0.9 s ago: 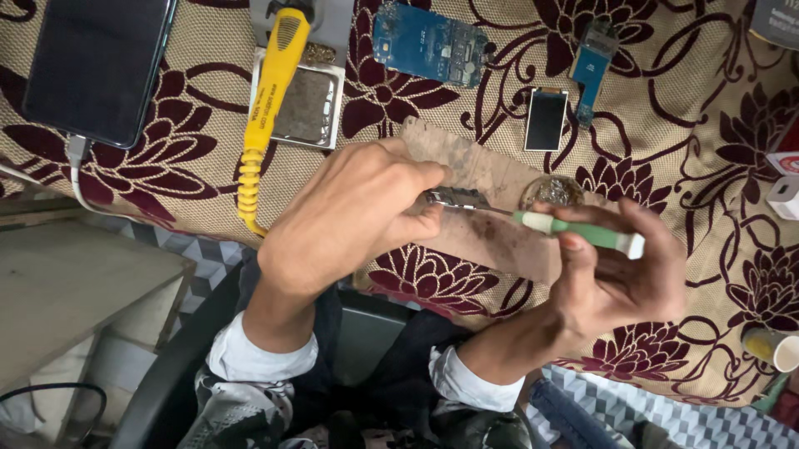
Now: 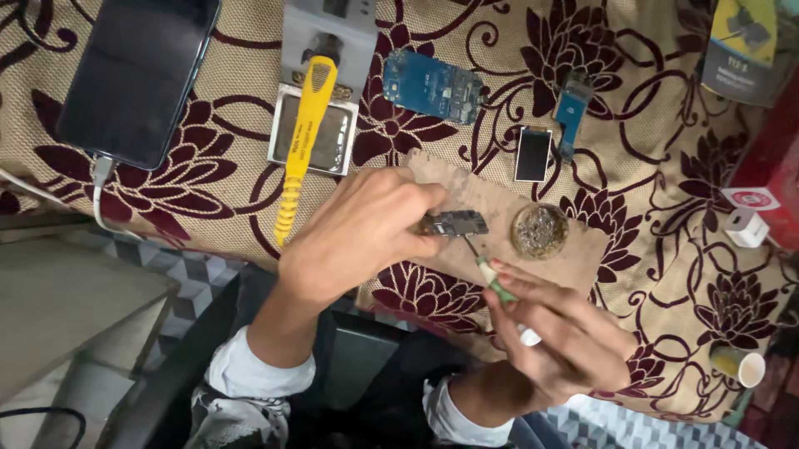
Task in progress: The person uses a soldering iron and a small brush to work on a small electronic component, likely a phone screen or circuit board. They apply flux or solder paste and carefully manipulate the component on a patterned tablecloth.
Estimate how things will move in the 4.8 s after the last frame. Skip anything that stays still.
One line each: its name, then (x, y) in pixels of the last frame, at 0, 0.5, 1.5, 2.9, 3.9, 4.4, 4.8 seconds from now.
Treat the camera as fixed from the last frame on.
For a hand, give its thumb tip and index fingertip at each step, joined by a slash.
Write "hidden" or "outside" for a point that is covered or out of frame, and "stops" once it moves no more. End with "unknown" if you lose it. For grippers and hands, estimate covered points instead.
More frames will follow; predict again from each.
small circuit board: (456, 223) (453, 220) (465, 221) (442, 236) (440, 242) (440, 233) (434, 243)
green and white screwdriver: (494, 279) (508, 276) (488, 279) (472, 289) (469, 300) (472, 282) (452, 300)
left hand: (435, 243)/(431, 204) (454, 252)/(441, 191) (456, 252)/(448, 194) (429, 213)/(437, 204) (423, 215)/(427, 207) (434, 206)/(429, 205) (405, 220)/(435, 213)
right hand: (481, 297)/(500, 310) (508, 278)/(533, 279) (482, 266)/(489, 249) (468, 291)/(477, 271) (466, 300)/(475, 281) (474, 291)/(478, 282) (457, 307)/(459, 297)

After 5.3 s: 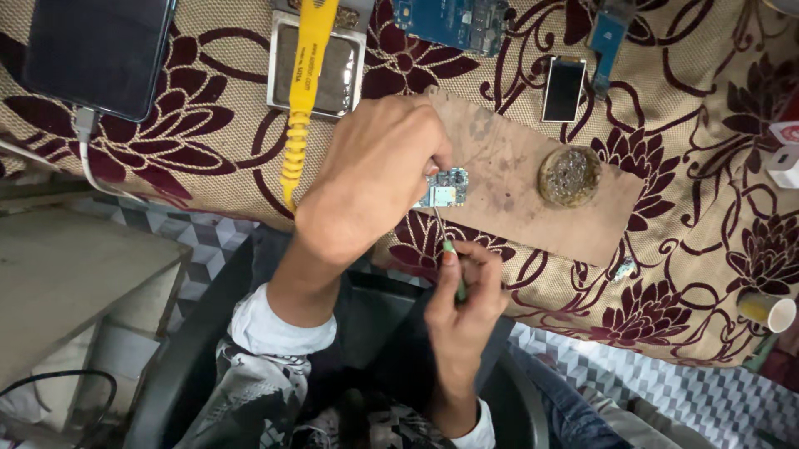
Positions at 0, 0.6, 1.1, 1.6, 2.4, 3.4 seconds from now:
small circuit board: (441, 188) (436, 197) (444, 191) (439, 186) (474, 132) hidden
green and white screwdriver: (449, 251) (446, 259) (447, 249) (495, 264) (642, 122) (642, 122)
yellow soldering iron: (310, 52) (310, 52) (310, 52) (310, 52) (310, 52) (376, 63)
left hand: (427, 162)/(438, 153) (423, 165)/(434, 169) (443, 161)/(440, 152) (426, 157)/(433, 83) (342, 228)/(404, 164) outside
right hand: (451, 253)/(455, 250) (442, 265)/(454, 263) (441, 252)/(451, 247) (477, 250)/(485, 229) (697, 148)/(720, 119) (369, 50)/outside

